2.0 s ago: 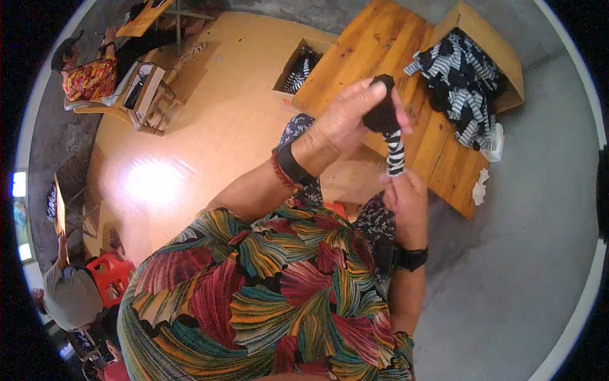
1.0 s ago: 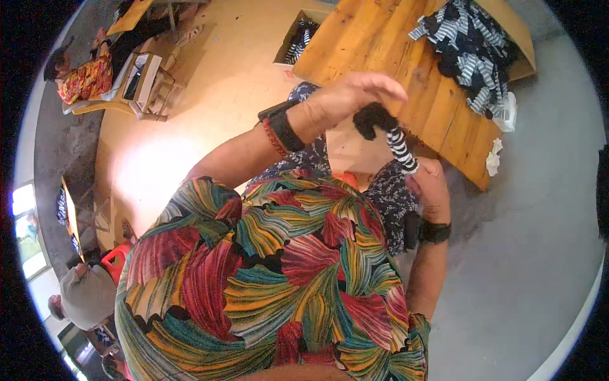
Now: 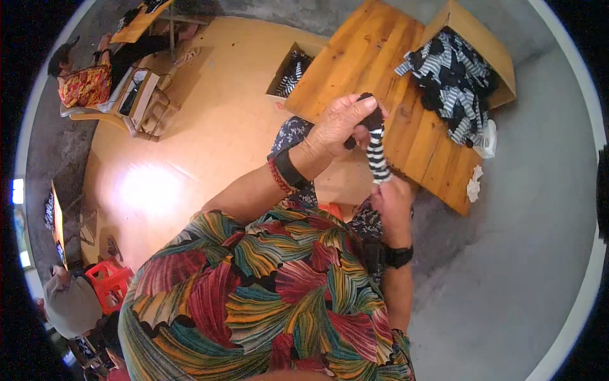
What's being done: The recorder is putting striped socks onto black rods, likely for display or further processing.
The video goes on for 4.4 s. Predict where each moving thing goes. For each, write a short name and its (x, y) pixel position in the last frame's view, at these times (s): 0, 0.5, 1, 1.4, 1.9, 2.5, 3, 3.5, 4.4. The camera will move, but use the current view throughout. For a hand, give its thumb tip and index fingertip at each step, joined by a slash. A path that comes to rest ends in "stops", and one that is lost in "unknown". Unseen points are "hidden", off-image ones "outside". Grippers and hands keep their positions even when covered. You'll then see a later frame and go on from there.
black-and-white striped sock with black foot: (376, 139) (386, 150) (381, 147) (388, 149) (384, 142) (380, 146) (387, 137) (396, 136) (395, 127)
left hand: (371, 96)/(384, 117) (387, 122)/(383, 136) (388, 120)/(391, 130) (388, 113)/(386, 128) (394, 114)/(396, 129) (382, 113)/(388, 126) (391, 109)/(395, 120) (399, 108)/(401, 120) (397, 86)/(397, 96)
right hand: (382, 177)/(379, 193) (401, 189)/(401, 200) (375, 182)/(373, 202) (405, 188)/(406, 199) (375, 178)/(371, 197) (387, 187)/(384, 194) (380, 172)/(376, 190) (394, 172)/(387, 179) (399, 166)/(392, 178)

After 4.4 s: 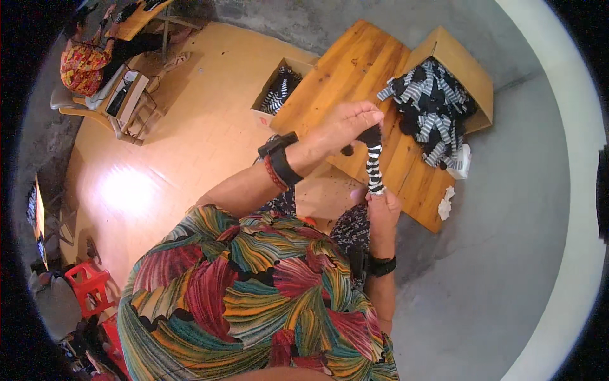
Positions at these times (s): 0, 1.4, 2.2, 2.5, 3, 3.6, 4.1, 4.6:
black-and-white striped sock with black foot: (374, 155) (386, 170) (376, 152) (378, 144) (372, 148) (382, 149) (382, 151) (380, 173)
left hand: (380, 121)/(379, 129) (408, 140)/(415, 139) (381, 119)/(389, 120) (375, 114)/(382, 116) (368, 108)/(379, 118) (371, 119)/(380, 123) (389, 108)/(388, 122) (400, 143)/(396, 146)
right hand: (375, 189)/(368, 200) (356, 193)/(348, 212) (360, 183)/(354, 199) (382, 181)/(380, 189) (371, 187)/(367, 194) (375, 183)/(369, 198) (378, 186)/(370, 196) (366, 195)/(362, 218)

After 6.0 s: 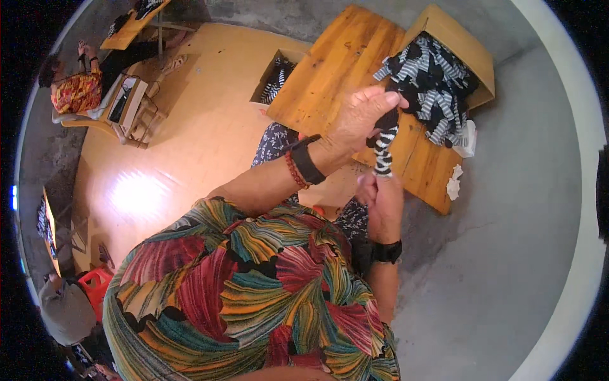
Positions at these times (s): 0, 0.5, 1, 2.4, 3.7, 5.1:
black-and-white striped sock with black foot: (386, 136) (390, 135) (382, 151) (369, 155) (397, 171) (352, 162)
black rod with gold band: hidden hidden hidden (428, 142) (442, 140) (393, 133)
left hand: (392, 91)/(402, 106) (392, 94)/(396, 105) (405, 119)/(404, 129) (391, 129)/(387, 144) (366, 146)/(369, 145) (337, 177)/(343, 174)
right hand: (381, 168)/(376, 179) (396, 173)/(390, 176) (369, 172)/(362, 194) (403, 161)/(400, 161) (415, 148)/(413, 150) (374, 149)/(372, 157)

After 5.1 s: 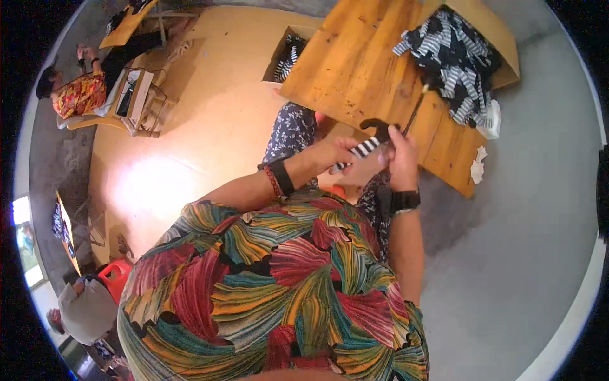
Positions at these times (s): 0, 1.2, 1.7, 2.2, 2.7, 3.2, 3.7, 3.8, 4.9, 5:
black rod with gold band: (415, 111) (463, 122) (472, 127) (451, 130) (416, 113) (408, 107) (402, 106) (396, 107) (404, 115) (409, 115)
grey-and-white striped sock with black foot: (463, 110) (463, 110) (464, 107) (449, 118) (408, 129) (394, 135) (392, 139) (389, 140) (384, 135) (385, 142)
left hand: (356, 159)/(362, 155) (321, 100)/(323, 98) (371, 136)/(374, 133) (381, 132)/(381, 129) (397, 146)/(397, 140) (389, 138)/(389, 136) (389, 139)/(388, 140) (388, 144)/(386, 143) (378, 137)/(378, 139) (378, 139)/(378, 140)
right hand: (395, 128)/(393, 137) (449, 124)/(448, 128) (456, 128)/(455, 130) (433, 138)/(430, 140) (403, 142)/(398, 143) (396, 136)/(390, 139) (392, 142)/(388, 143) (391, 145)/(387, 147) (387, 146)/(386, 150) (384, 147)/(385, 151)

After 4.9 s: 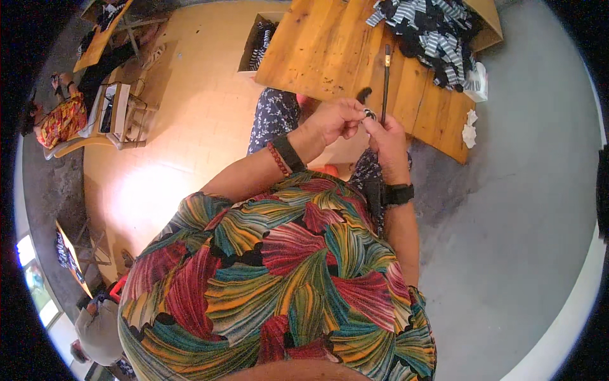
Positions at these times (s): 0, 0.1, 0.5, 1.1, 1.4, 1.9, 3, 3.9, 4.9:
black rod with gold band: (385, 86) (390, 85) (403, 83) (378, 88) (366, 96) (348, 97) (344, 84) (371, 74) (378, 85)
grey-and-white striped sock with black foot: (366, 108) (368, 115) (356, 91) (358, 98) (353, 129) (347, 126) (346, 126) (350, 114) (349, 117)
left hand: (361, 111)/(361, 113) (361, 113)/(361, 114) (363, 111)/(364, 112) (362, 124)/(352, 122) (351, 126)/(347, 123) (339, 125)/(342, 127) (341, 133)/(344, 132) (342, 106)/(344, 104) (345, 110)/(350, 107)
right hand: (371, 119)/(370, 124) (368, 120)/(370, 124) (375, 113)/(375, 112) (362, 123)/(361, 119) (358, 129)/(359, 131) (347, 129)/(350, 133) (352, 119)/(354, 119) (355, 112)/(353, 112) (359, 119)/(360, 113)

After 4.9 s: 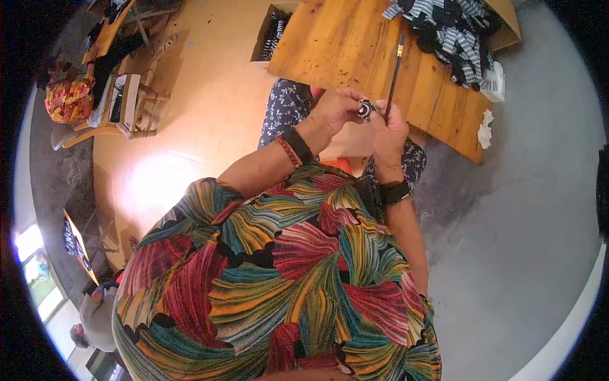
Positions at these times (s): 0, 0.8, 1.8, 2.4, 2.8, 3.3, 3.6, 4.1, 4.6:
black rod with gold band: (395, 79) (397, 90) (407, 84) (393, 80) (401, 87) (400, 87) (395, 85) (384, 86) (398, 86)
grey-and-white striped sock with black foot: (364, 110) (368, 123) (367, 118) (368, 114) (371, 115) (373, 120) (367, 115) (363, 119) (365, 111)
left hand: (360, 103)/(365, 100) (366, 116)/(368, 115) (368, 113)/(371, 110) (361, 108)/(366, 107) (364, 115)/(366, 114) (369, 116)/(370, 114) (362, 109)/(365, 107) (353, 110)/(357, 109) (360, 108)/(361, 102)

